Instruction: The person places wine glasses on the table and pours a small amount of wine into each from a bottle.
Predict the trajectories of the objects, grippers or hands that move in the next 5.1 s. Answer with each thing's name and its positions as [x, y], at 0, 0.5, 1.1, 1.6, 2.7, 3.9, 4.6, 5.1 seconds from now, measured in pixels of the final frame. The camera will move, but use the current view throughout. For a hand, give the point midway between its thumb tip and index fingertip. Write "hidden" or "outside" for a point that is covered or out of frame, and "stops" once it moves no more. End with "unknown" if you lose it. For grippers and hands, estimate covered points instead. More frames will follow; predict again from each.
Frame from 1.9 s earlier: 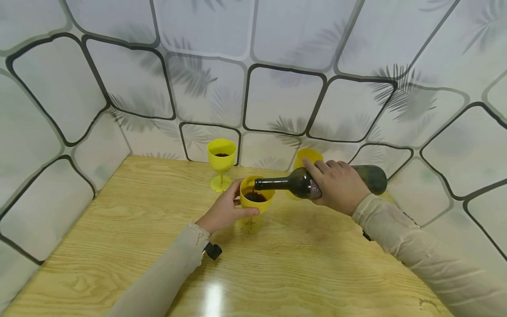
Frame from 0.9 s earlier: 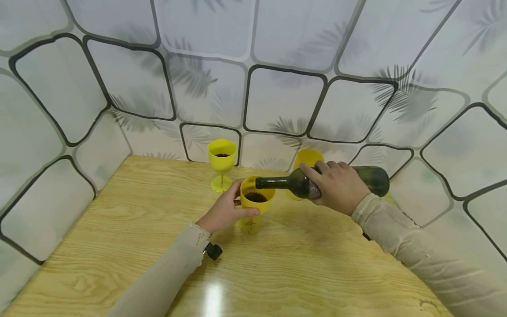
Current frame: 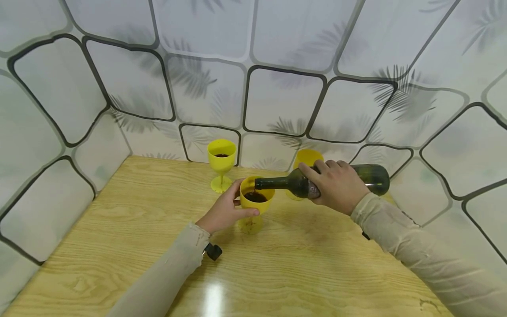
dark green wine bottle: [322, 182] [322, 183] [323, 182] [321, 186] [315, 188] [354, 195] [363, 197] [364, 198]
right hand: [305, 183] [305, 184] [306, 183] [306, 185] [308, 189] [351, 187] [361, 188] [364, 191]

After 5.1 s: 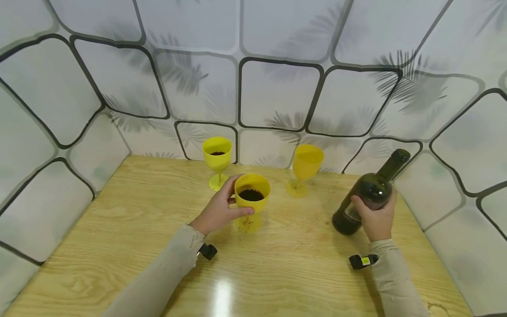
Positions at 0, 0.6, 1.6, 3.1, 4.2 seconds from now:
orange-yellow plastic wine glass: [251, 200] [256, 196] [264, 166] [263, 162] [263, 162]
left hand: [252, 192] [256, 188] [262, 158] [294, 178] [305, 167]

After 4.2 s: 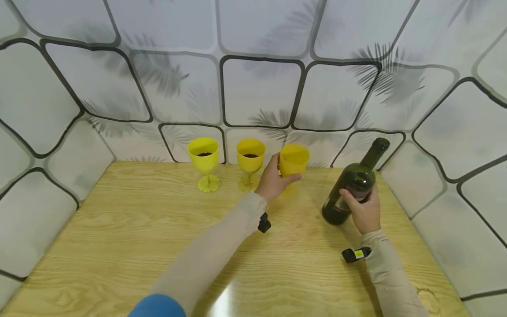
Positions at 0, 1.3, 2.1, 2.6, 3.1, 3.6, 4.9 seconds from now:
dark green wine bottle: [353, 185] [353, 185] [348, 186] [340, 190] [337, 192] [325, 195] [312, 189]
orange-yellow plastic wine glass: [292, 166] [253, 204] stops
left hand: [292, 163] [252, 198] [254, 193] [256, 195] stops
right hand: [348, 182] [348, 182] [343, 185] [336, 186] [331, 188] [319, 192] [308, 188]

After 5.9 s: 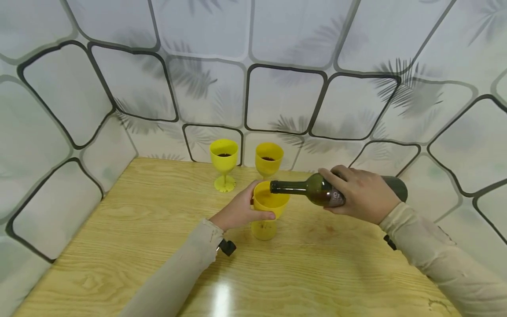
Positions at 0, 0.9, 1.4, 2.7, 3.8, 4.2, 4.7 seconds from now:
dark green wine bottle: [337, 189] [339, 186] [340, 182] stops

